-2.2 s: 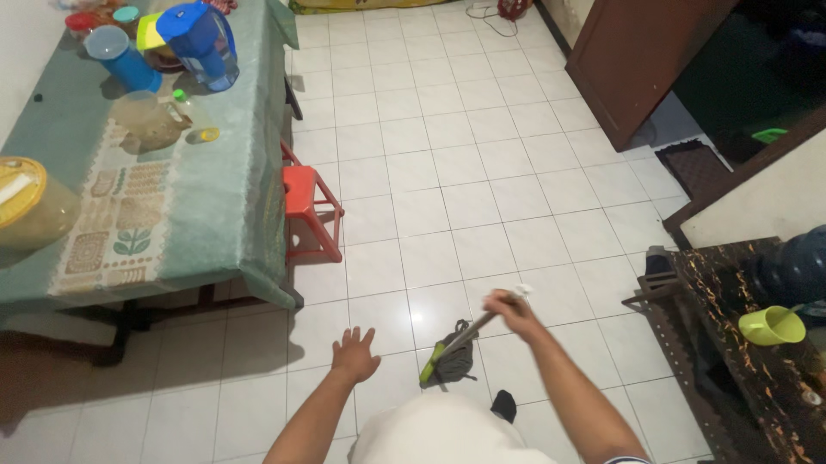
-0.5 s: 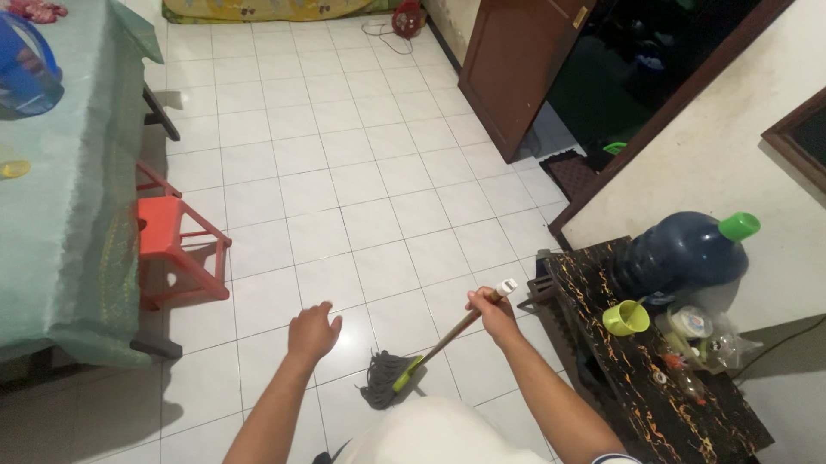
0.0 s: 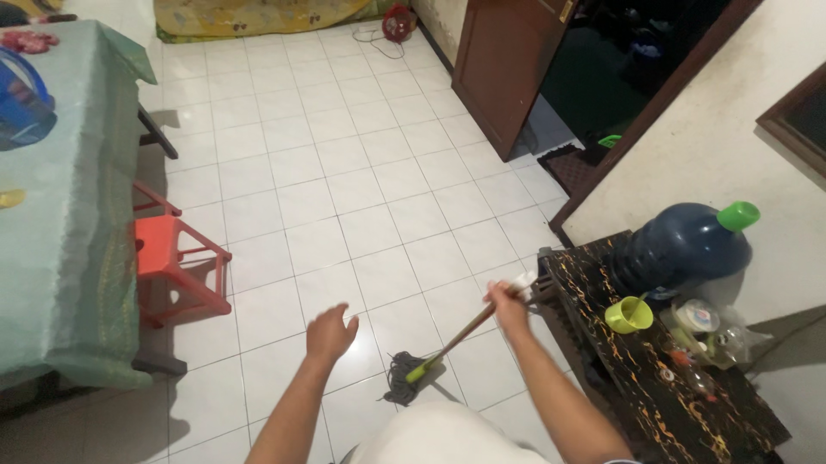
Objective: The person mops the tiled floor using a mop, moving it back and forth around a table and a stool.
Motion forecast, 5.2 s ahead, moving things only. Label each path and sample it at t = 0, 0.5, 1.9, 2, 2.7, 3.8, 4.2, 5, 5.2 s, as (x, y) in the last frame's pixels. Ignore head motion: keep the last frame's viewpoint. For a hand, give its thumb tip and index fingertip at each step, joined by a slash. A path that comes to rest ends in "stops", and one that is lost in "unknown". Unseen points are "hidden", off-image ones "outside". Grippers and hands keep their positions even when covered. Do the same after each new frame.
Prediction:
mop with grey strings and green clamp: (438, 357) (378, 373) (232, 374) (237, 370) (370, 334) (372, 336) (349, 345) (312, 367) (326, 367)
left hand: (355, 320)/(344, 304) (285, 342)/(267, 329) (145, 389)/(129, 376) (150, 388)/(134, 375) (238, 342)/(223, 324) (228, 388)/(210, 372) (288, 378)/(277, 359) (140, 441)/(125, 422) (143, 436)/(129, 417)
right hand: (493, 288)/(489, 301) (338, 330)/(350, 338) (233, 318)/(241, 328) (260, 307)/(262, 318) (410, 258)/(410, 269) (442, 257)/(442, 268) (288, 347)/(291, 350) (386, 297)/(384, 298) (415, 284)/(416, 295)

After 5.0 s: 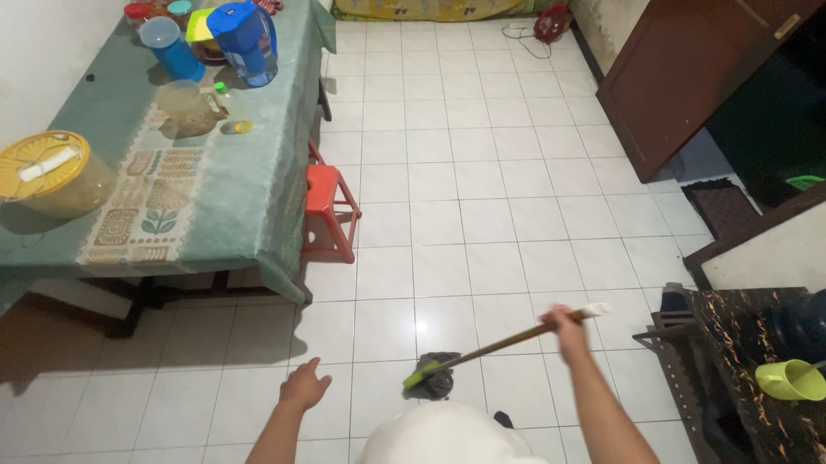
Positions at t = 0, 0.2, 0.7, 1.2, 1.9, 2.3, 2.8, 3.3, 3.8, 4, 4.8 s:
mop with grey strings and green clamp: (467, 357) (482, 361) (417, 354) (465, 372) (518, 369) (522, 384) (511, 401) outside (494, 463) outside (563, 463)
left hand: (329, 379)/(315, 359) (330, 376)/(318, 356) (388, 371)/(378, 348) (382, 385)/(367, 368) (472, 389)/(456, 370) (405, 451)/(384, 433) (417, 442)/(402, 414) outside/(372, 435) outside outside/(369, 462) outside/(438, 451)
right hand: (555, 310)/(550, 310) (592, 304)/(590, 315) (402, 352)/(407, 360) (563, 343)/(557, 351) (480, 396)/(491, 399) (596, 329)/(593, 334) (508, 380)/(512, 375) outside (612, 410)/(609, 421) (472, 449)/(471, 451) (722, 418)/(714, 425)

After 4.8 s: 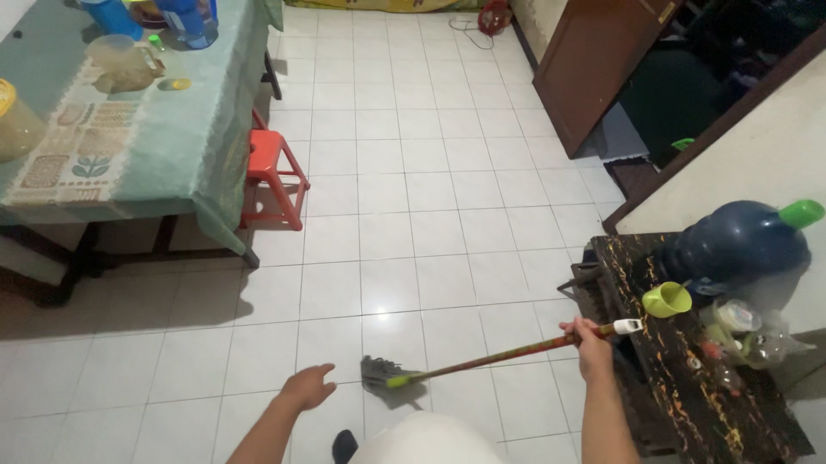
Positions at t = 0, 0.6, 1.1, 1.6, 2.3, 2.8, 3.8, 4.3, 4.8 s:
mop with grey strings and green clamp: (445, 370) (474, 374) (484, 361) (461, 366) (416, 367) (410, 343) (407, 367) (358, 374) (465, 378)
left hand: (334, 385)/(333, 365) (439, 379)/(434, 356) (342, 425)/(330, 406) (370, 354)/(354, 325) (257, 377)/(258, 366) (244, 312)/(220, 278) (261, 392)/(247, 372) (323, 378)/(313, 355) (327, 382)/(319, 360)
right hand: (573, 319)/(567, 325) (461, 351)/(459, 352) (580, 326)/(577, 338) (456, 308)/(453, 312) (446, 312)/(450, 322) (436, 246)/(433, 251) (431, 313)/(425, 313) (388, 348)/(389, 353) (496, 341)/(495, 347)

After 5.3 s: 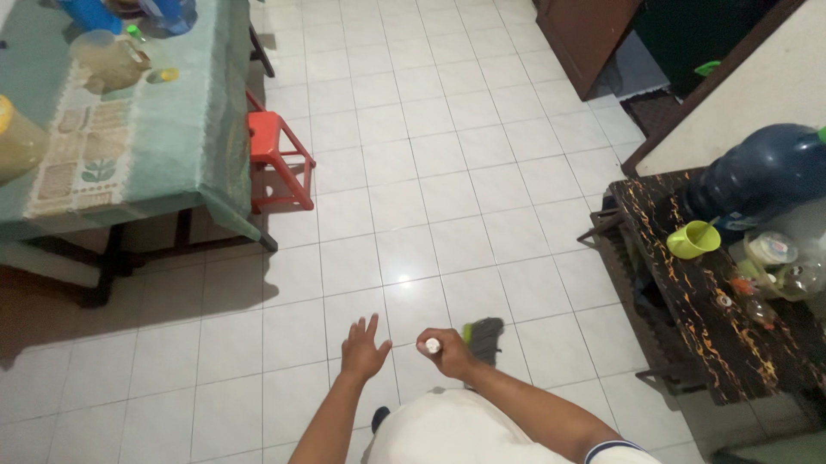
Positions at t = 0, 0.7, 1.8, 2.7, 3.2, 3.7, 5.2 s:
mop with grey strings and green clamp: (470, 340) (423, 347) (416, 340) (434, 354) (401, 340) (471, 339) (427, 321)
left hand: (389, 343)/(373, 315) (349, 343)/(332, 318) (355, 333)/(346, 316) (374, 352)/(364, 338) (355, 349)/(347, 334) (300, 364)/(287, 353) (402, 317)/(389, 292)
right hand: (420, 344)/(420, 345) (455, 323)/(458, 330) (422, 318)/(423, 322) (419, 313)/(417, 321) (422, 321)/(421, 327) (560, 290)/(554, 294) (434, 288)/(435, 296)

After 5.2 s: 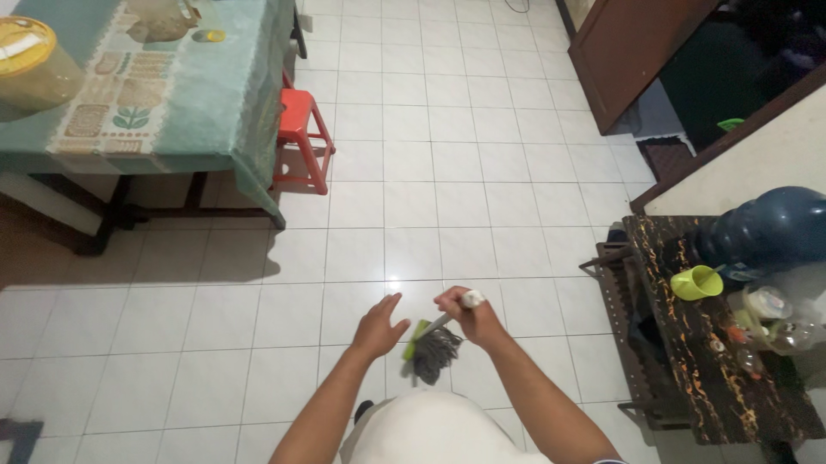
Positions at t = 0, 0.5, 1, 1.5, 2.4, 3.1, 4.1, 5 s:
mop with grey strings and green clamp: (432, 334) (476, 335) (477, 337) (465, 335) (321, 361) (438, 376) (382, 340) (471, 372)
left hand: (405, 326)/(395, 299) (325, 358)/(311, 349) (439, 339)/(431, 321) (363, 361)/(354, 347) (276, 395)/(268, 376) (281, 356)/(271, 345) (340, 383)/(324, 376) (330, 382)/(315, 373)
right hand: (442, 301)/(442, 309) (597, 307)/(587, 312) (456, 349)/(463, 353) (512, 312)/(514, 321) (356, 315)/(355, 324) (485, 320)/(491, 329) (444, 317)/(448, 325) (436, 319)/(444, 328)

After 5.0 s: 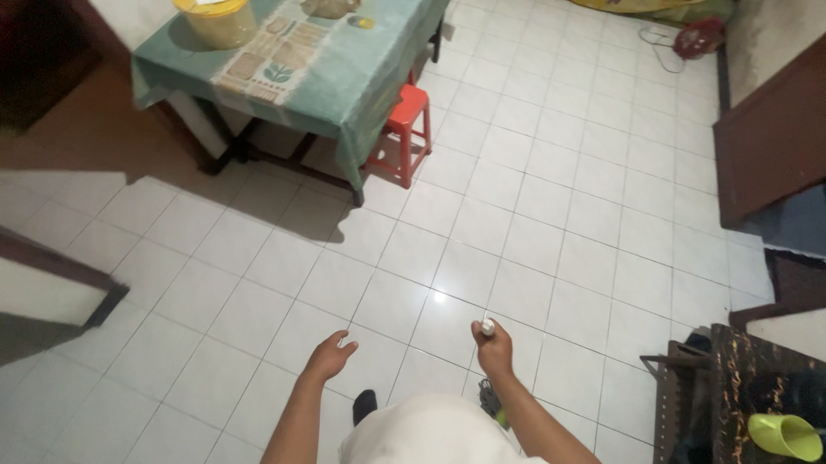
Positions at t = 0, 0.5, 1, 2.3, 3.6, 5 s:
mop with grey strings and green clamp: (490, 391) (318, 322) (280, 321) (225, 216) (111, 169) (74, 98)
left hand: (355, 344)/(344, 332) (265, 379)/(255, 370) (182, 379)/(174, 373) (195, 292)/(186, 295) (79, 236)/(78, 238) (44, 150)/(52, 149)
right hand: (474, 324)/(478, 337) (389, 306)/(384, 318) (338, 300)/(339, 308) (242, 217)/(255, 227) (148, 210)/(150, 204) (77, 92)/(85, 95)

